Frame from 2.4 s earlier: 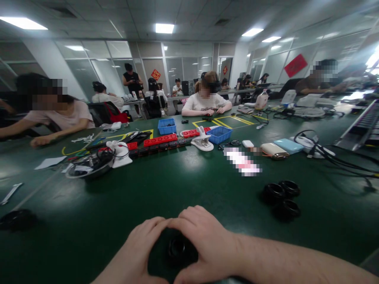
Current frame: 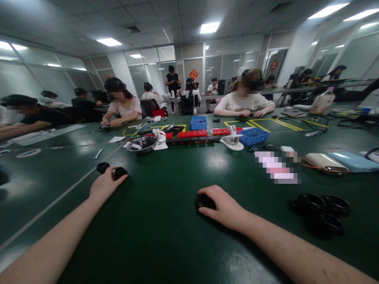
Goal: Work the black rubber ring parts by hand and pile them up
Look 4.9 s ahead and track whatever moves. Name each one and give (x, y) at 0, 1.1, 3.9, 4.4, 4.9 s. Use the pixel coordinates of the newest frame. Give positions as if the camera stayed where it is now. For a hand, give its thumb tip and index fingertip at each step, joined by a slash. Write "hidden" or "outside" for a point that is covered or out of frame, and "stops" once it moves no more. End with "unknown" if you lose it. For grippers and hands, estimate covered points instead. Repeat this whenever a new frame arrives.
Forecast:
black rubber ring: (205, 201) (205, 200) (214, 192) stops
black rubber ring: (120, 173) (134, 165) (125, 162) (122, 164) hidden
left hand: (127, 174)/(117, 169) (207, 210)/(205, 198) (125, 164)/(119, 159) (127, 165)/(118, 162) unknown
right hand: (201, 210)/(197, 194) (216, 176)/(212, 174) (206, 189)/(204, 194) (205, 191)/(205, 194) (205, 192)/(204, 195)

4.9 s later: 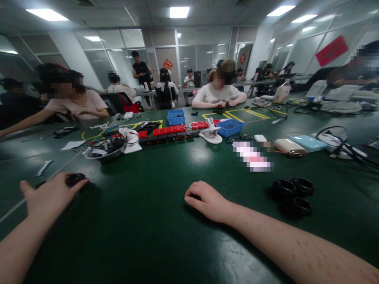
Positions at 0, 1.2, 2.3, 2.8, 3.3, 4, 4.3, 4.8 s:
black rubber ring: (283, 189) (283, 189) (283, 185) (200, 193) (168, 217) (171, 239) (171, 241) (173, 232)
right hand: (185, 199)/(185, 201) (186, 201)/(186, 201) (275, 188)/(271, 178) (190, 197)/(198, 189) (159, 228)/(169, 213) (163, 256)/(160, 236) (166, 260)/(160, 247) (169, 247)/(162, 229)

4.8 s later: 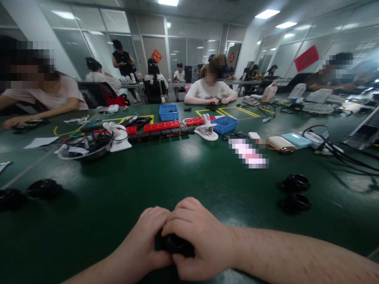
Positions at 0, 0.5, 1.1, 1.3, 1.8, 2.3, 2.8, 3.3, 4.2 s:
black rubber ring: (178, 243) (177, 237) (175, 240) (177, 238) (168, 245) (175, 234) (170, 242) (176, 240) (179, 249)
left hand: (179, 251)/(174, 235) (182, 250)/(175, 232) (180, 256)/(180, 231) (184, 257)/(175, 235) (179, 254)/(176, 236) (176, 247)/(173, 231) (172, 256)/(186, 228) outside/(177, 225) outside/(180, 211)
right hand: (175, 264)/(165, 243) (158, 277)/(168, 229) (163, 275)/(160, 234) (161, 267)/(168, 232) (173, 266)/(156, 256) (161, 254)/(168, 227) (180, 272)/(174, 278) (160, 256)/(177, 227) outside/(168, 239)

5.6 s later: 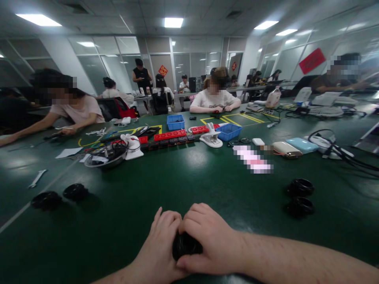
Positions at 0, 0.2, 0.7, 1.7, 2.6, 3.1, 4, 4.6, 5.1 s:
black rubber ring: (187, 245) (186, 246) (183, 253) (186, 255) (180, 246) (188, 248) (187, 253) (184, 250) (188, 254)
left hand: (192, 267)/(187, 234) (184, 260)/(189, 233) (181, 275)/(200, 228) (181, 278)/(199, 228) (178, 270)/(199, 233) (195, 270)/(188, 236) outside/(194, 226) (181, 267)/(192, 246) outside/(196, 223)
right hand: (177, 271)/(181, 236) (185, 263)/(179, 245) (185, 273)/(175, 260) (191, 277)/(177, 268) (192, 263)/(180, 273) (176, 273)/(180, 245) (179, 277)/(171, 250) (192, 267)/(182, 269) (183, 274)/(174, 248)

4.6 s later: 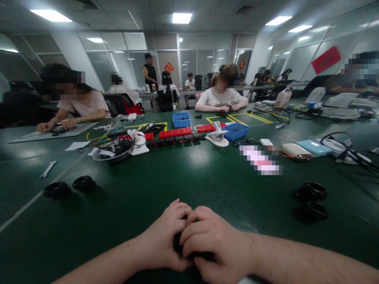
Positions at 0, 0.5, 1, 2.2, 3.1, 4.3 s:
left hand: (187, 263)/(198, 243) outside/(202, 221) (191, 263)/(202, 234) (190, 263)/(193, 237) outside/(191, 226) (200, 269)/(184, 210)
right hand: (200, 264)/(189, 266) (192, 271)/(182, 244) (194, 261)/(187, 257) (189, 266)/(187, 249) (190, 270)/(184, 228) (188, 234)/(186, 220)

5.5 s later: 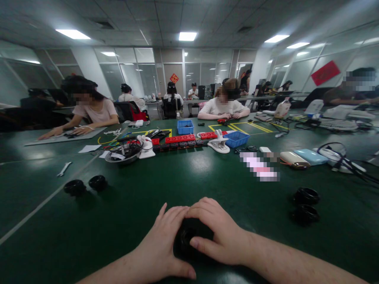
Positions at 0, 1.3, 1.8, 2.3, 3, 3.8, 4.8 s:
black rubber ring: (191, 240) (192, 241) (192, 244) (191, 250) (193, 245) (197, 252) (191, 250)
left hand: (194, 278)/(194, 214) (194, 280)/(194, 216) (184, 263)/(197, 242) (183, 271)/(203, 236) (199, 269)/(193, 235) outside/(204, 225) (185, 271)/(204, 245)
right hand: (190, 245)/(183, 221) (187, 269)/(182, 228) (194, 260)/(183, 242) (194, 273)/(177, 254) (186, 268)/(188, 237) (193, 269)/(181, 244) (199, 267)/(185, 262)

